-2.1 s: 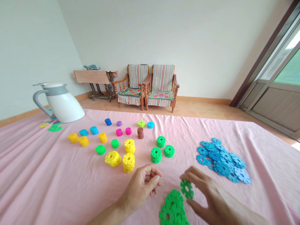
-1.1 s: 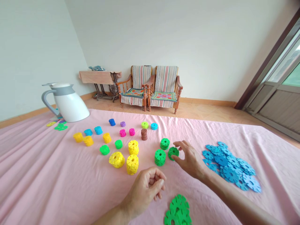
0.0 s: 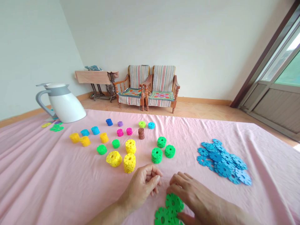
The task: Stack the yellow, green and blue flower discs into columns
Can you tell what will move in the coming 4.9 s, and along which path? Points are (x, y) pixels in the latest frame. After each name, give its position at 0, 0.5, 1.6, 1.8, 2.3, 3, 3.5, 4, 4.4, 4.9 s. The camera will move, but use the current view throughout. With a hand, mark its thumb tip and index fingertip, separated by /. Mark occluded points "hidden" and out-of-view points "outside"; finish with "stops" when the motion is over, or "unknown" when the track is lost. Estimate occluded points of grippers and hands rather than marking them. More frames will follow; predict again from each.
green flower disc: (174, 202) (177, 202) (170, 149) (170, 149) (170, 150) (170, 150) hidden hidden hidden hidden
green flower disc: hidden hidden (177, 202) (177, 202) (177, 202) (181, 207) (172, 150) stops
green flower disc: hidden hidden (162, 215) (162, 215) (162, 215) (162, 215) (162, 215) (162, 215) (162, 215) (169, 211)
right hand: (182, 215)/(170, 202) (191, 209)/(172, 199) (171, 151)/(172, 147) (171, 152)/(172, 148) (192, 206)/(176, 193) (188, 219)/(176, 200) (178, 155)/(174, 149) (174, 152)/(170, 145) (178, 172)/(170, 165) (169, 221)/(160, 213)

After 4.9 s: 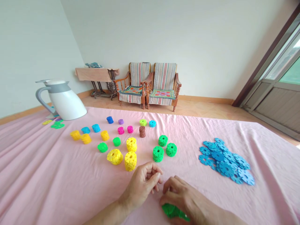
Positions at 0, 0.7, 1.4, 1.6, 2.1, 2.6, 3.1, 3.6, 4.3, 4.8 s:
green flower disc: (171, 210) (177, 179) (172, 147) (172, 147) (172, 147) (172, 147) (172, 147) hidden hidden hidden
green flower disc: hidden (177, 182) (176, 181) (176, 181) (176, 181) (178, 182) (176, 186) (173, 148) (163, 139) (163, 138)
right hand: (170, 220)/(161, 212) (181, 187)/(176, 181) (172, 151)/(174, 144) (171, 151)/(173, 144) (184, 174)/(177, 165) (183, 189)/(177, 184) (188, 191)/(176, 192) (175, 154)/(174, 147) (163, 140)/(164, 135) (171, 143)/(171, 143)

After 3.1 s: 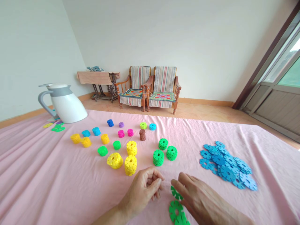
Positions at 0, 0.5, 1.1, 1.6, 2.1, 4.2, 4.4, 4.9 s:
green flower disc: (177, 191) (173, 152) (163, 142) stops
green flower disc: (182, 220) (182, 220) (182, 220) (182, 220) (181, 222) (186, 203) (184, 168) (172, 148)
right hand: (189, 197)/(177, 198) (175, 158)/(174, 150) (163, 143)/(165, 139) (172, 147)/(171, 146) outside (189, 205)/(177, 195) (183, 175)/(180, 164) (170, 151)/(171, 143)

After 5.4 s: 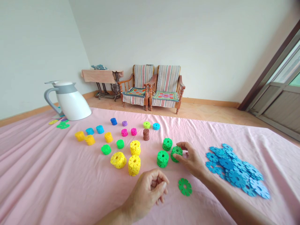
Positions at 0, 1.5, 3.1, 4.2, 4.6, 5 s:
green flower disc: (185, 186) (169, 142) stops
pile of blue flower discs: (237, 169) (237, 169) (237, 169) (233, 173) (226, 193) outside
left hand: (169, 184)/(167, 186) (169, 184)/(167, 186) (172, 187)/(168, 189) (183, 201)/(191, 207) (184, 205)/(193, 203) (187, 208)/(194, 203)
right hand: (176, 153)/(177, 146) (172, 145)/(173, 140) outside (213, 161)/(215, 153) (206, 193)/(201, 177) (233, 165)/(234, 157)

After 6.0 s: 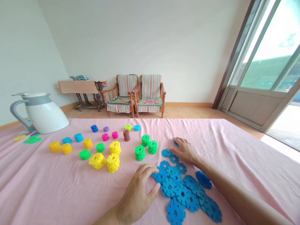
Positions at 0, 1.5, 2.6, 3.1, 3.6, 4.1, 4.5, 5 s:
pile of blue flower discs: (182, 187) (168, 195) (169, 193) (174, 209) (163, 218) (164, 211) (164, 206) (158, 199)
left hand: (155, 184)/(160, 174) (162, 190)/(161, 168) (167, 200)/(159, 166) (174, 197)/(163, 163) (151, 222)/(153, 184) (122, 194)/(124, 201) (124, 192)/(126, 201) (154, 194)/(156, 174)
right hand: (171, 148)/(172, 140) (168, 175)/(162, 163) (176, 165)/(172, 159) (183, 185)/(181, 176) (171, 189)/(167, 179) (163, 188)/(159, 178) (166, 180)/(159, 172) (175, 205)/(159, 188)

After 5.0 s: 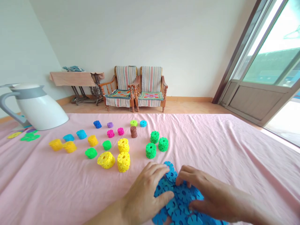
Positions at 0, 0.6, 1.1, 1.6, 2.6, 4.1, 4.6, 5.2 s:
blue flower disc: (169, 167) (180, 158) (178, 154) (176, 154) (176, 154) hidden hidden hidden
blue flower disc: hidden (167, 180) (167, 180) (167, 180) (171, 173) (177, 153) stops
left hand: (174, 196)/(174, 173) (177, 210)/(176, 182) (151, 184)/(164, 177) (153, 183)/(166, 180) (156, 182)/(170, 176) (163, 184)/(170, 177) outside/(173, 174) outside/(188, 180)
right hand: (198, 207)/(179, 189) (183, 165)/(178, 156) (179, 161)/(176, 153) (179, 164)/(176, 160) (175, 182)/(172, 172) (181, 157)/(177, 153) (186, 154)/(184, 153) (193, 150)/(190, 152)

